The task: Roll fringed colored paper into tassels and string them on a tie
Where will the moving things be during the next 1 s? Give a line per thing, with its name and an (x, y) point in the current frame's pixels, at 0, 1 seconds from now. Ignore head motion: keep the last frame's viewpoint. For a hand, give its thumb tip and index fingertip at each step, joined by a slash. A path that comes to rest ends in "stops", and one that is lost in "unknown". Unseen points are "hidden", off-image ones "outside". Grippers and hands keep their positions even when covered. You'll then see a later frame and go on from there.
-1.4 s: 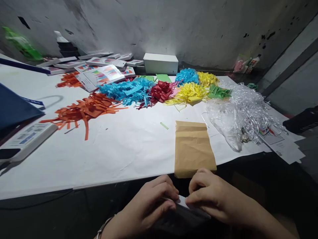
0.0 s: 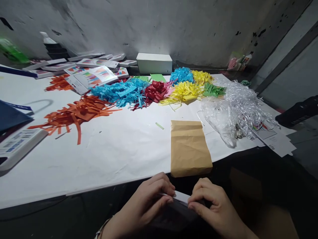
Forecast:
left hand: (171, 198)/(174, 202) (175, 204)/(174, 206)
right hand: (189, 204)/(189, 209) (190, 192)/(194, 176)

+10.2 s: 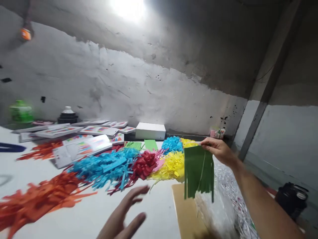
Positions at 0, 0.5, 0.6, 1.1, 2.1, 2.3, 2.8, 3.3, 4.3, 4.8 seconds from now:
stack of green fringed paper: (199, 169) outside outside outside outside outside outside outside outside outside
left hand: (148, 218)/(149, 185) outside outside outside outside outside outside outside outside outside
right hand: (201, 145)/(199, 147) outside outside outside outside outside outside outside outside outside

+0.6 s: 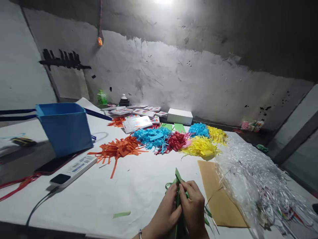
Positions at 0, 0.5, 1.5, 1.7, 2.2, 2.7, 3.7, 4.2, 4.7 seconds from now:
stack of green fringed paper: (179, 193) (176, 208) (179, 215) (180, 215) (183, 215) (182, 216) (182, 218) (180, 220) (186, 216)
left hand: (182, 203)/(184, 184) (175, 187)/(176, 184) (182, 198)/(178, 192) (183, 199)/(178, 190) (183, 196)/(181, 193) (180, 194)/(181, 197) (183, 195)/(179, 195) (181, 195)/(181, 197) (171, 193)/(186, 188)
right hand: (182, 186)/(177, 185) (177, 190)/(179, 199) (182, 191)/(180, 197) (182, 191)/(183, 200) (186, 190)/(185, 198) (185, 200)/(180, 195) (182, 199)/(183, 205) (188, 199)/(184, 184) (196, 188)/(186, 186)

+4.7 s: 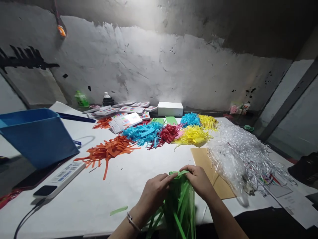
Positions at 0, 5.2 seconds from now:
stack of green fringed paper: (179, 199) (205, 121)
left hand: (164, 183)/(177, 176) (209, 104)/(208, 104)

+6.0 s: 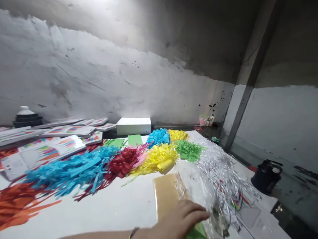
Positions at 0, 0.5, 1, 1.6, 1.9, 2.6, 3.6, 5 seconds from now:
left hand: outside/(210, 210) outside unknown

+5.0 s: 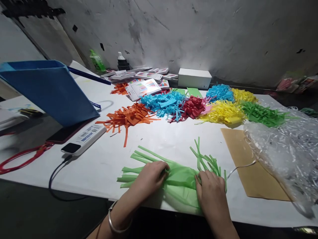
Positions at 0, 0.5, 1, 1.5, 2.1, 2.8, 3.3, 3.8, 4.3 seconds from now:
single green fringed paper sheet: (181, 183) (184, 184) (178, 183) (187, 183) (185, 187) (185, 188) (184, 187) (182, 185) (183, 190)
left hand: (164, 172)/(169, 172) (174, 193)/(175, 189) (149, 190)/(153, 187) (182, 175)/(184, 172) (178, 182)/(181, 182) (174, 183)/(180, 185) (171, 173)/(170, 179) (173, 171)/(172, 172) (177, 185)/(177, 188)
right hand: (200, 176)/(197, 183) (199, 177)/(197, 180) (198, 177)/(197, 183) (202, 174)/(200, 179) (198, 192)/(189, 183) (199, 194)/(191, 190) (201, 180)/(198, 187) (195, 183)/(188, 183) (197, 191)/(189, 190)

